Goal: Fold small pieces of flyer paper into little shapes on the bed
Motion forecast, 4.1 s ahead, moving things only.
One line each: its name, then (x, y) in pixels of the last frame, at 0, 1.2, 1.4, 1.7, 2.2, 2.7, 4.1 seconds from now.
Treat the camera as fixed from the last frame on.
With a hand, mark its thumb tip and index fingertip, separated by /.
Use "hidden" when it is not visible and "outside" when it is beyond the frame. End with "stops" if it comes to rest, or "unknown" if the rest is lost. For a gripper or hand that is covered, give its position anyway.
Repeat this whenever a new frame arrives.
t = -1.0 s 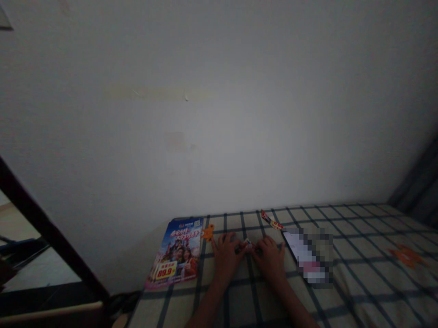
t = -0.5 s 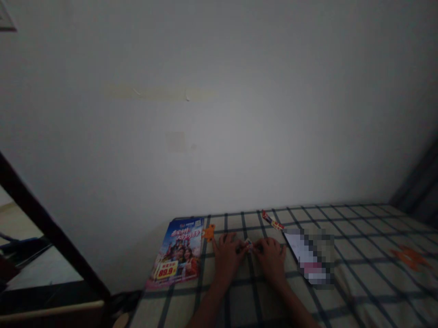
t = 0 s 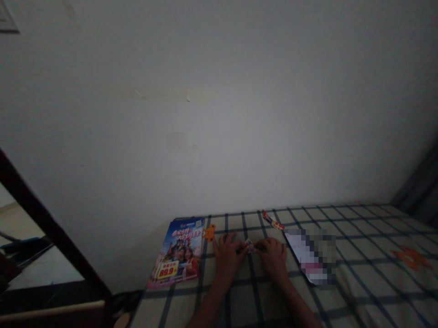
left hand: (248, 247)/(244, 249) (243, 249)/(241, 249) (243, 249)/(241, 250) (243, 249)/(240, 249) (237, 251)/(239, 248) (237, 253)/(240, 249) (241, 250)/(239, 248)

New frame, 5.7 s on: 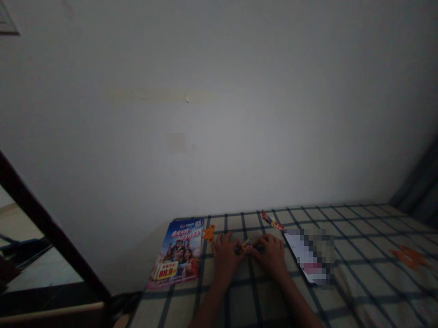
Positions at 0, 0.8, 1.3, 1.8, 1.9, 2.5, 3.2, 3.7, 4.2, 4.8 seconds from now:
left hand: (245, 251)/(239, 248) (237, 253)/(240, 249) (236, 254)/(240, 249) (240, 253)/(241, 243) (241, 254)/(243, 242) (246, 249)/(248, 244) (249, 249)/(250, 243) stops
right hand: (250, 249)/(255, 247) (260, 252)/(255, 245) (264, 255)/(255, 246) (262, 253)/(257, 246) (261, 252)/(257, 245) (259, 247)/(260, 248) (254, 247)/(252, 245) stops

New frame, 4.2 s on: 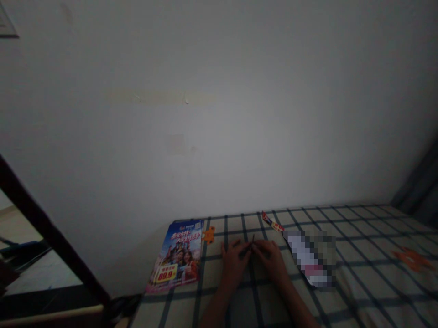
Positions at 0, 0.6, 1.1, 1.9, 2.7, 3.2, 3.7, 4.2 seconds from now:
small folded flyer paper piece: (252, 244) (253, 245) (253, 247) (249, 250) (250, 251) stops
left hand: (249, 253)/(251, 244) (251, 253)/(252, 247) (245, 251)/(248, 244) (241, 254)/(244, 247) (245, 250)/(243, 252) (245, 253)/(245, 248) stops
right hand: (254, 249)/(253, 244) (255, 249)/(253, 246) (257, 247)/(256, 245) (260, 251)/(255, 250) (261, 257)/(254, 254) (257, 256)/(253, 252) stops

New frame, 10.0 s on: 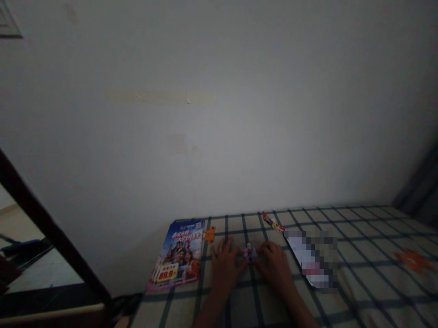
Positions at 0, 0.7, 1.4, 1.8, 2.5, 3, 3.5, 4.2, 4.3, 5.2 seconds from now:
left hand: (246, 260)/(242, 254) (246, 258)/(242, 253) (246, 258)/(242, 253) (246, 258)/(242, 253) (246, 257)/(242, 253) (246, 259)/(243, 249) (245, 256)/(245, 249) (240, 243)/(243, 244) (241, 244)/(243, 246) (245, 245)/(244, 245)
right hand: (258, 259)/(258, 253) (257, 261)/(251, 259) (256, 259)/(248, 255) (256, 258)/(250, 251) (256, 259)/(248, 250) (258, 256)/(255, 248) (258, 255)/(257, 249) (260, 243)/(257, 244) (261, 243)/(257, 244) (256, 244)/(255, 244)

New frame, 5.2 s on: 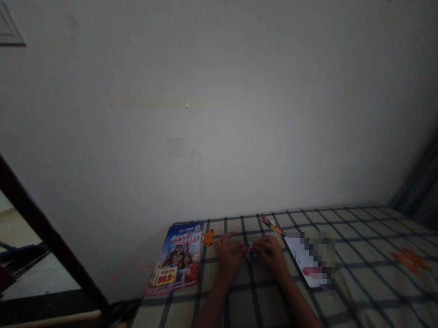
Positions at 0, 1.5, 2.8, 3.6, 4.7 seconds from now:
left hand: (244, 247)/(243, 248) (234, 246)/(235, 246) (240, 250)/(236, 245) (240, 249)/(234, 245) (249, 257)/(247, 253)
right hand: (255, 246)/(254, 246) (265, 242)/(265, 244) (259, 248)/(257, 244) (257, 247)/(258, 244) (257, 248)/(253, 242)

